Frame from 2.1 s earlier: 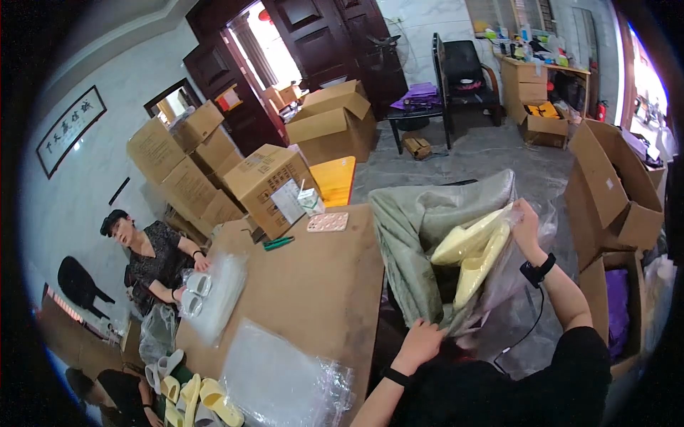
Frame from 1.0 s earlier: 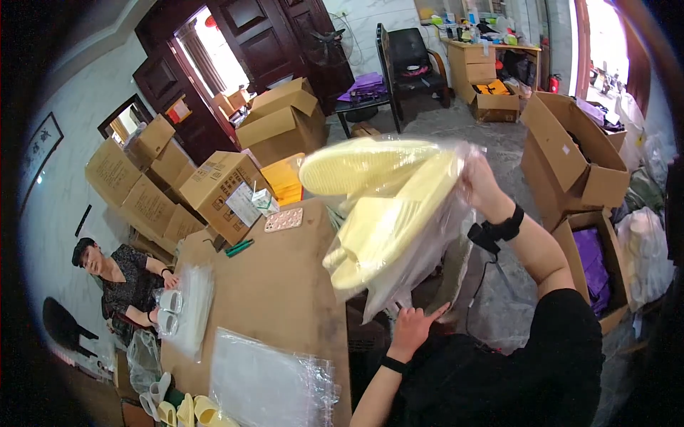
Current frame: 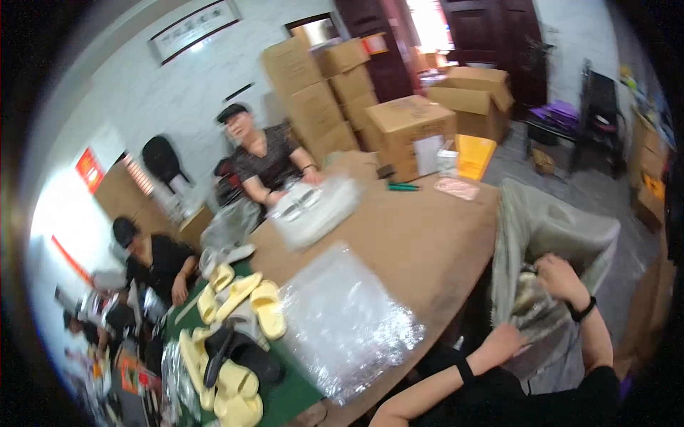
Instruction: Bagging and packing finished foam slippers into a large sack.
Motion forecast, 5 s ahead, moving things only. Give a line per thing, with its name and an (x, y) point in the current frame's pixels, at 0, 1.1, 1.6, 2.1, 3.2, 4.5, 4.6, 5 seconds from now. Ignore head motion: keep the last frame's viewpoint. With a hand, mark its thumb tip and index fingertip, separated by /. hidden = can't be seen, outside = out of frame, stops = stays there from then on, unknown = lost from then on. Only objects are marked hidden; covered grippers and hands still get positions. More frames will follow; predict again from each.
pair of black slippers: (242, 355) (239, 361) (213, 344) (334, 352) (359, 327) (395, 312) (383, 334) (412, 380)
left hand: (512, 347)/(521, 338) (240, 354)/(224, 343) (217, 374)/(207, 364) (331, 370)/(324, 358) (396, 373)/(373, 361) (355, 363)/(342, 354) (358, 372)/(347, 363) (362, 376)/(355, 362)
right hand: (538, 282)/(537, 270) (441, 379)/(430, 373) (398, 390)/(384, 379) (377, 380)/(363, 349) (395, 325)/(385, 318) (388, 339)/(392, 329) (394, 357)/(395, 347) (434, 389)/(431, 380)

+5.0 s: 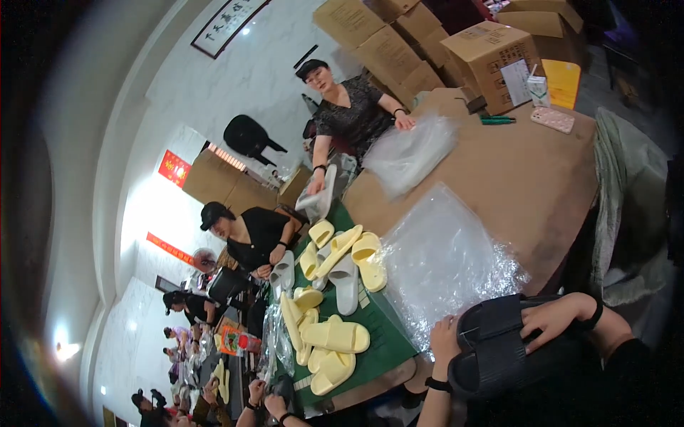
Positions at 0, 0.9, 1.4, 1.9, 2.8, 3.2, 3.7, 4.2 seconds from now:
pair of black slippers: (508, 342) (499, 349) (496, 352) (501, 347) (515, 331) (520, 324) (529, 297) (485, 262)
clear plastic bag: (449, 262) (451, 259) (449, 261) (451, 257) (451, 256) (451, 255) (436, 266) (467, 254)
left hand: (461, 330)/(456, 314) (431, 314)/(427, 314) (413, 317)/(413, 319) (445, 318)/(444, 314) (489, 290)/(490, 278) (437, 326)/(428, 323) (481, 324)/(479, 322) (498, 324)/(497, 324)
right hand: (525, 356)/(525, 344) (514, 362)/(509, 350) (514, 364)/(513, 350) (521, 360)/(517, 348) (505, 325)/(504, 320) (519, 349)/(516, 341) (527, 326)/(530, 312) (485, 299)/(483, 279)

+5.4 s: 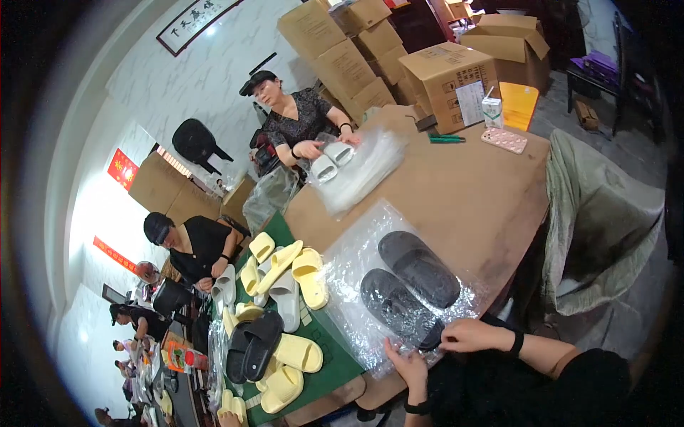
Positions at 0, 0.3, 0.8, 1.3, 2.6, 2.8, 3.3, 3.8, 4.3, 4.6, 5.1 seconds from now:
pair of black slippers: (410, 288) (408, 289) (400, 279) (405, 276) (470, 199) stops
pair of black slippers: (253, 346) (253, 346) (253, 346) (253, 346) (253, 346) (253, 346) (252, 349) (218, 312) (301, 279) (394, 265) (408, 270)
clear plastic bag: (404, 283) (402, 284) (396, 280) (402, 279) (478, 208) stops
left hand: (414, 353)/(384, 339) (414, 352)/(392, 336) (415, 351)/(393, 337) (403, 348)/(392, 340) (395, 332)/(387, 321) (326, 335)/(310, 328) (256, 365)/(250, 373) (222, 340)/(228, 334) (318, 329)/(318, 318) (419, 274)/(401, 280) (430, 309)/(432, 300)
right hand: (442, 343)/(447, 338) (431, 352)/(436, 349) (427, 354)/(417, 337) (423, 348)/(405, 318) (452, 311)/(441, 297) (443, 333)/(431, 317) (449, 341)/(435, 318) (449, 343)/(435, 319) (447, 343)/(433, 319) (449, 343)/(434, 322) (447, 346)/(430, 326)

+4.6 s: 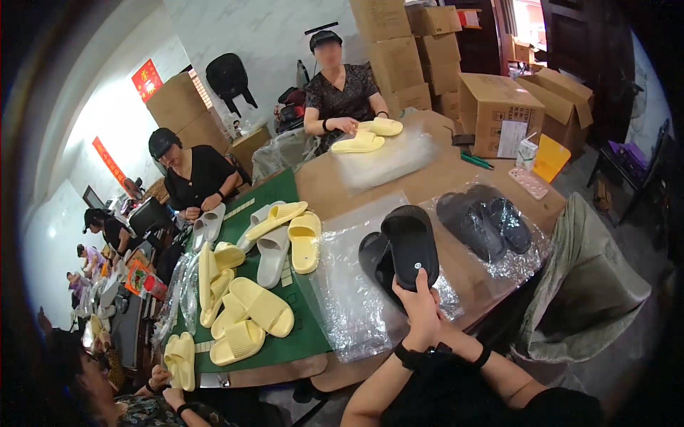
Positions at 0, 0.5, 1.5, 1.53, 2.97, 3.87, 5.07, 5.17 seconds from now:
pair of black slippers: (401, 254) (411, 264) (407, 264) (407, 265) (438, 333) (388, 284) (380, 279) (378, 280)
left hand: (423, 270)/(401, 271) (419, 308)/(423, 300) (375, 334)/(369, 322) (376, 334)/(369, 321) (393, 329)/(393, 312) (388, 344)/(366, 327) (387, 344)/(378, 335) (387, 343)/(381, 338)
right hand: (418, 349)/(411, 324) (415, 351)/(406, 327) (384, 277)/(388, 256) (384, 276)/(388, 256) (440, 352)/(441, 332) (409, 332)/(405, 297) (400, 335)/(403, 304) (399, 333)/(405, 302)

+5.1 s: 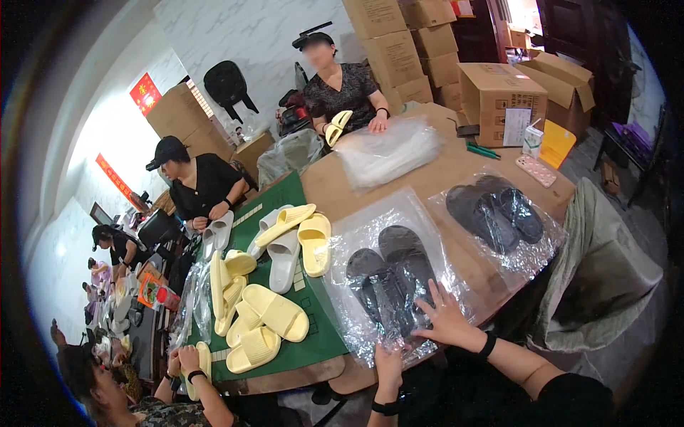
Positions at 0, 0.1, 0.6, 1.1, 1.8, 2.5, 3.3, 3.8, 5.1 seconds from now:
pair of black slippers: (392, 278) (391, 279) (394, 283) (392, 281) (413, 280) (484, 194) stops
clear plastic bag: (392, 280) (391, 281) (394, 285) (395, 283) (411, 288) (491, 211) (492, 201) stops
stack of clear plastic bags: (369, 256) (369, 256) (369, 256) (369, 256) (369, 256) (369, 256) (382, 271) (384, 285) (407, 284)
left hand: (402, 343)/(393, 335) (402, 343)/(397, 337) (411, 336)/(414, 340) (402, 341)/(406, 339) (420, 350)/(413, 329) (378, 331)/(347, 318) (353, 304)/(323, 299) (363, 317)/(364, 310) (384, 305)/(389, 304)
right hand: (415, 333)/(416, 302) (414, 331)/(419, 299) (420, 335)/(423, 319) (413, 365)/(404, 342) (445, 291)/(430, 278) (508, 208)/(497, 196) (423, 277)/(426, 246) (423, 268)/(420, 259) (454, 276)/(455, 237)

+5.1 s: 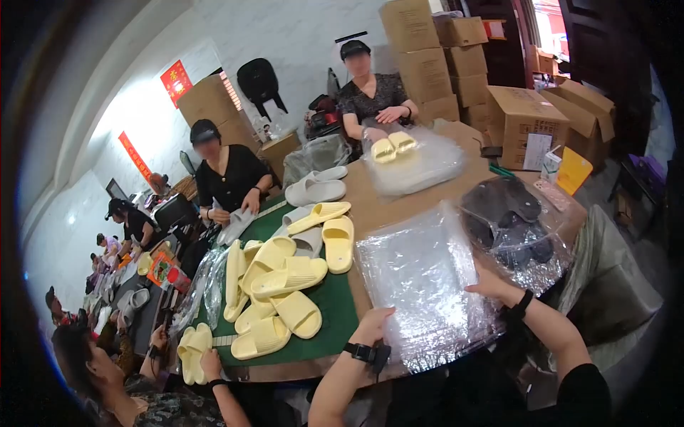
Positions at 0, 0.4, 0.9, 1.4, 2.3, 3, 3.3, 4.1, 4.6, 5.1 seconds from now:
stack of clear plastic bags: (425, 286) (422, 279) (423, 275) (432, 271) stops
pair of yellow slippers: (281, 270) (281, 270) (281, 270) (281, 270) (293, 251) (401, 274) (402, 280) (414, 278) stops
left hand: (396, 309)/(401, 308) (384, 302)/(388, 301) (381, 295)/(388, 297) (363, 287)/(346, 280) (295, 263)/(294, 259) (416, 267)/(420, 264) (400, 304)/(387, 286) (400, 309)/(383, 296) (413, 329)/(403, 321) (423, 340)/(420, 322)
right hand: (466, 287)/(471, 250) (456, 295)/(457, 269) (441, 306)/(445, 286) (426, 326)/(420, 311) (424, 328)/(418, 312) (421, 331)/(419, 312) (422, 331)/(416, 314) (434, 326)/(427, 310) (426, 307)/(423, 295) (396, 288)/(399, 269)

